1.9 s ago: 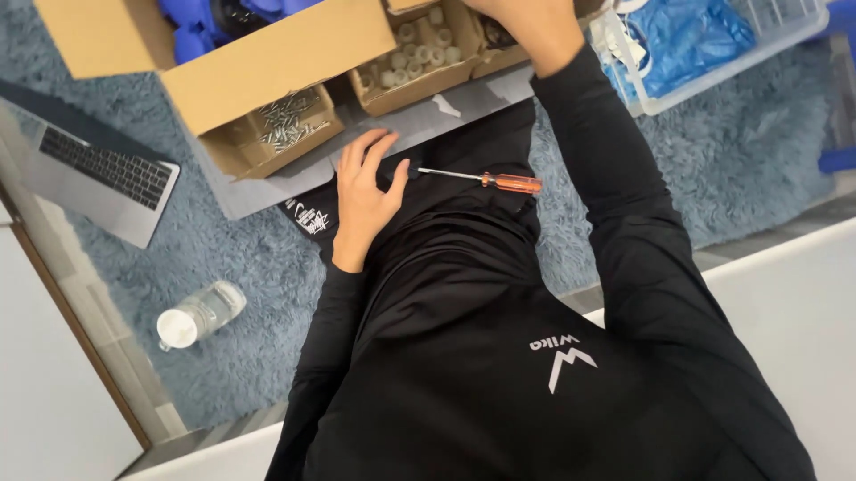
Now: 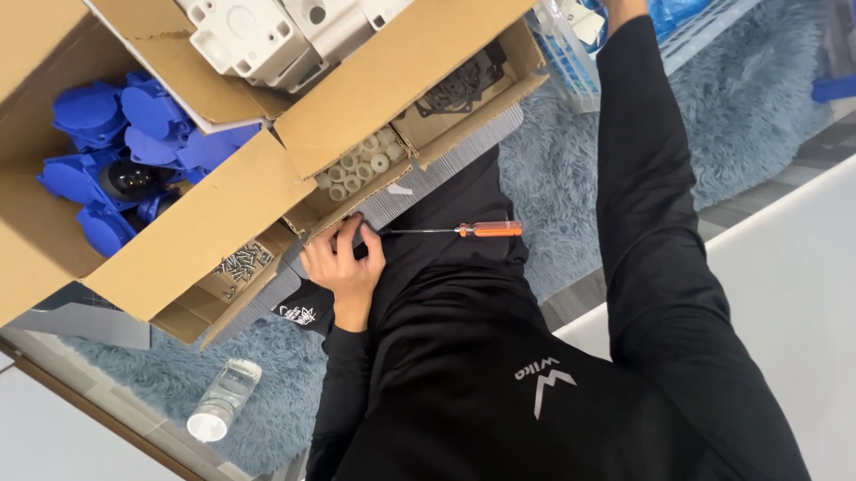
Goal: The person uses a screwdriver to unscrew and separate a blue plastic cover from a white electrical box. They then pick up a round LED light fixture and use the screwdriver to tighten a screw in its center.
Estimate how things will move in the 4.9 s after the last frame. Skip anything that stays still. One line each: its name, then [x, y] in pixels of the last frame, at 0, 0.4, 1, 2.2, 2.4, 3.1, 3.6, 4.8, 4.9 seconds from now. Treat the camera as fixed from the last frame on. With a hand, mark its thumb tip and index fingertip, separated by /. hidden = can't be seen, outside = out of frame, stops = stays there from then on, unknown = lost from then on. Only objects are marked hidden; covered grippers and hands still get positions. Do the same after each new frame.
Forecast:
orange-handled screwdriver: [459, 230] [459, 230] [459, 230] [459, 230] [459, 230] [459, 230] [469, 226] [508, 285] [510, 283]
round grey LED fixture with orange clips: hidden [615, 26] [435, 279] [374, 291] [363, 278] [338, 328] [312, 383] [316, 414] [318, 410]
white diffuser disc: hidden hidden [433, 277] [375, 287] [384, 284] [333, 252] stops
left hand: [360, 224]/[358, 220] [364, 235]/[361, 231] [413, 293]/[418, 228] [341, 293]/[346, 263] [337, 301]/[340, 258] [309, 371]/[320, 288] [335, 433]/[289, 327] [337, 460]/[275, 372] [338, 458]/[278, 365]

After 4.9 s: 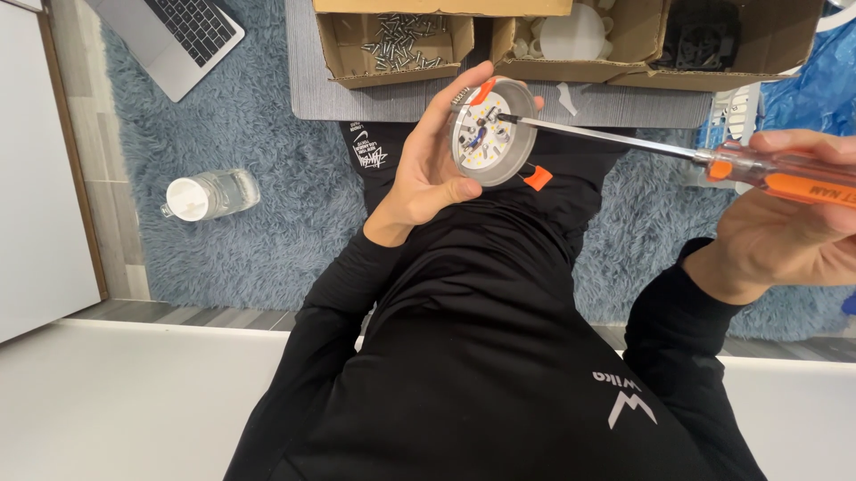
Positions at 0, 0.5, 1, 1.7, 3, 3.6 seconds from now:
orange-handled screwdriver: [706, 159] [703, 166] [707, 168] [680, 174] [669, 189] [674, 194]
left hand: [474, 188]/[487, 66] [477, 190]/[487, 68] [479, 190]/[487, 69] [490, 188]/[503, 81] [474, 175]/[489, 69] [479, 174]/[486, 69]
right hand: [847, 222]/[828, 155] [849, 232]/[826, 165] [847, 237]/[811, 173] [752, 229]/[768, 192] [766, 262]/[794, 228] [764, 262]/[762, 221]

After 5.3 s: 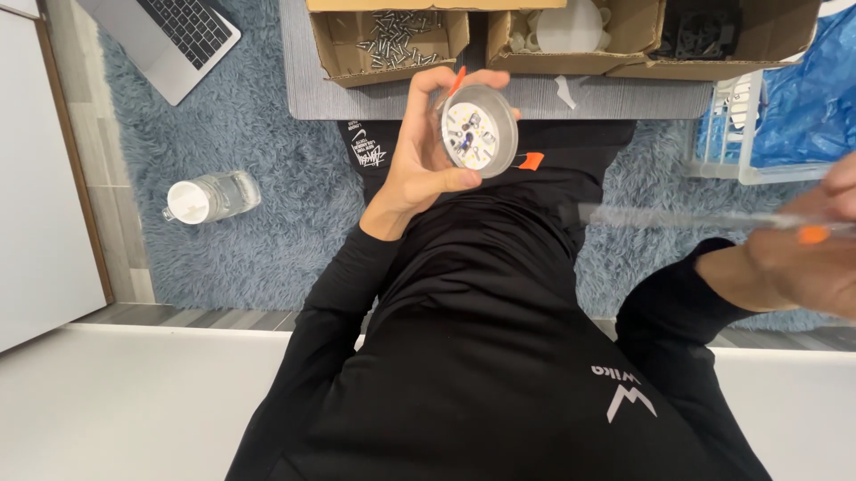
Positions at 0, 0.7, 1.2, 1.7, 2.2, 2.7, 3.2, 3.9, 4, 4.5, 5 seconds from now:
orange-handled screwdriver: [782, 223] [596, 157] [604, 138] [588, 131] [621, 174] [685, 207] [639, 185] [602, 197] [599, 198] [641, 193] [634, 190]
round grey LED fixture with orange clips: [479, 132] [518, 132] [526, 108] [516, 121] [491, 93] [458, 67] [462, 70] [455, 70] [451, 71] [464, 73] [469, 73]
left hand: [481, 178]/[461, 88] [503, 149]/[486, 86] [510, 134]/[451, 125] [495, 146]/[478, 122] [465, 96]/[470, 77] [436, 80]/[427, 52] [450, 91]/[424, 62] [446, 93]/[441, 80] [444, 95]/[438, 85] [441, 91]/[444, 63] [444, 94]/[441, 60]
right hand: outside/[813, 226] [534, 154]/[566, 130] [549, 120]/[589, 126] [546, 121]/[562, 103] [640, 129]/[606, 133] [798, 281]/[786, 212] [694, 249]/[757, 215] [618, 253]/[697, 249] [616, 255]/[697, 244] [682, 263]/[794, 260] [680, 252]/[770, 243]

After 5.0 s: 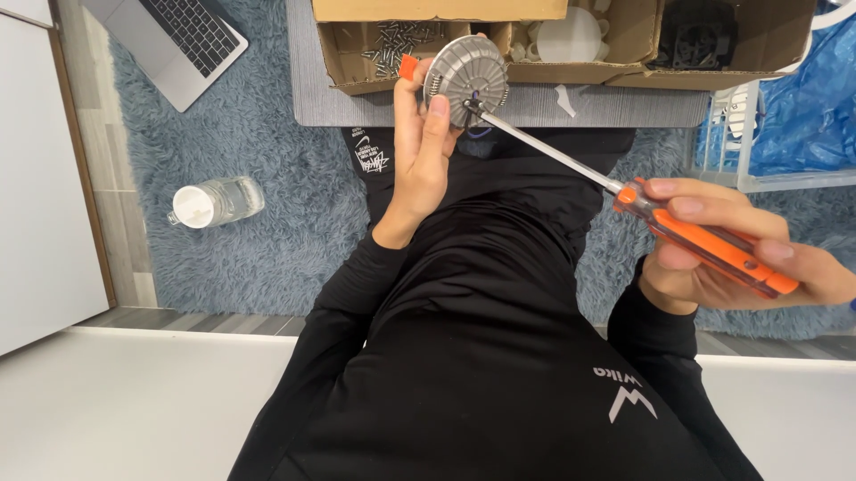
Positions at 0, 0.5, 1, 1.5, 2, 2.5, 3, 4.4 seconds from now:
orange-handled screwdriver: [625, 194] [616, 192] [612, 192] [617, 166] [591, 143] [605, 168] [610, 156] [535, 164]
round grey LED fixture with orange clips: [465, 80] [460, 78] [458, 81] [494, 123] [526, 115] [539, 146] [542, 134] outside
left hand: [440, 101]/[438, 68] [444, 105]/[441, 79] [444, 111]/[443, 97] [460, 133]/[466, 76] [501, 137]/[476, 94] [519, 168]/[500, 112] [523, 147]/[495, 99] unknown
right hand: [670, 254]/[756, 245] [647, 243]/[743, 253] [655, 244]/[746, 246] [606, 148]/[620, 100] [544, 133]/[569, 133] [556, 159]/[589, 121] [558, 144]/[593, 110] [511, 173]/[537, 165]

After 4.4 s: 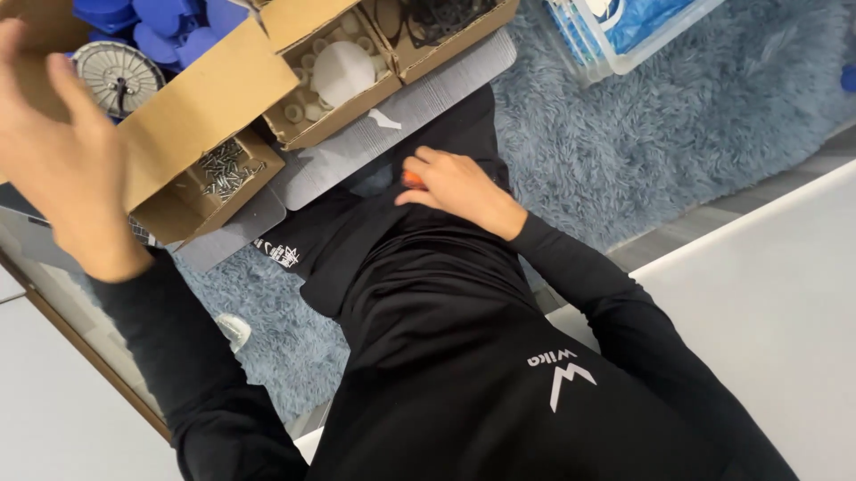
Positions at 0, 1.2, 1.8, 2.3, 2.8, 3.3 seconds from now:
orange-handled screwdriver: [415, 179] [429, 186] [412, 180] [386, 200] [350, 227] [301, 265]
white plastic trim ring: hidden hidden hidden [377, 153] [301, 201] [246, 202]

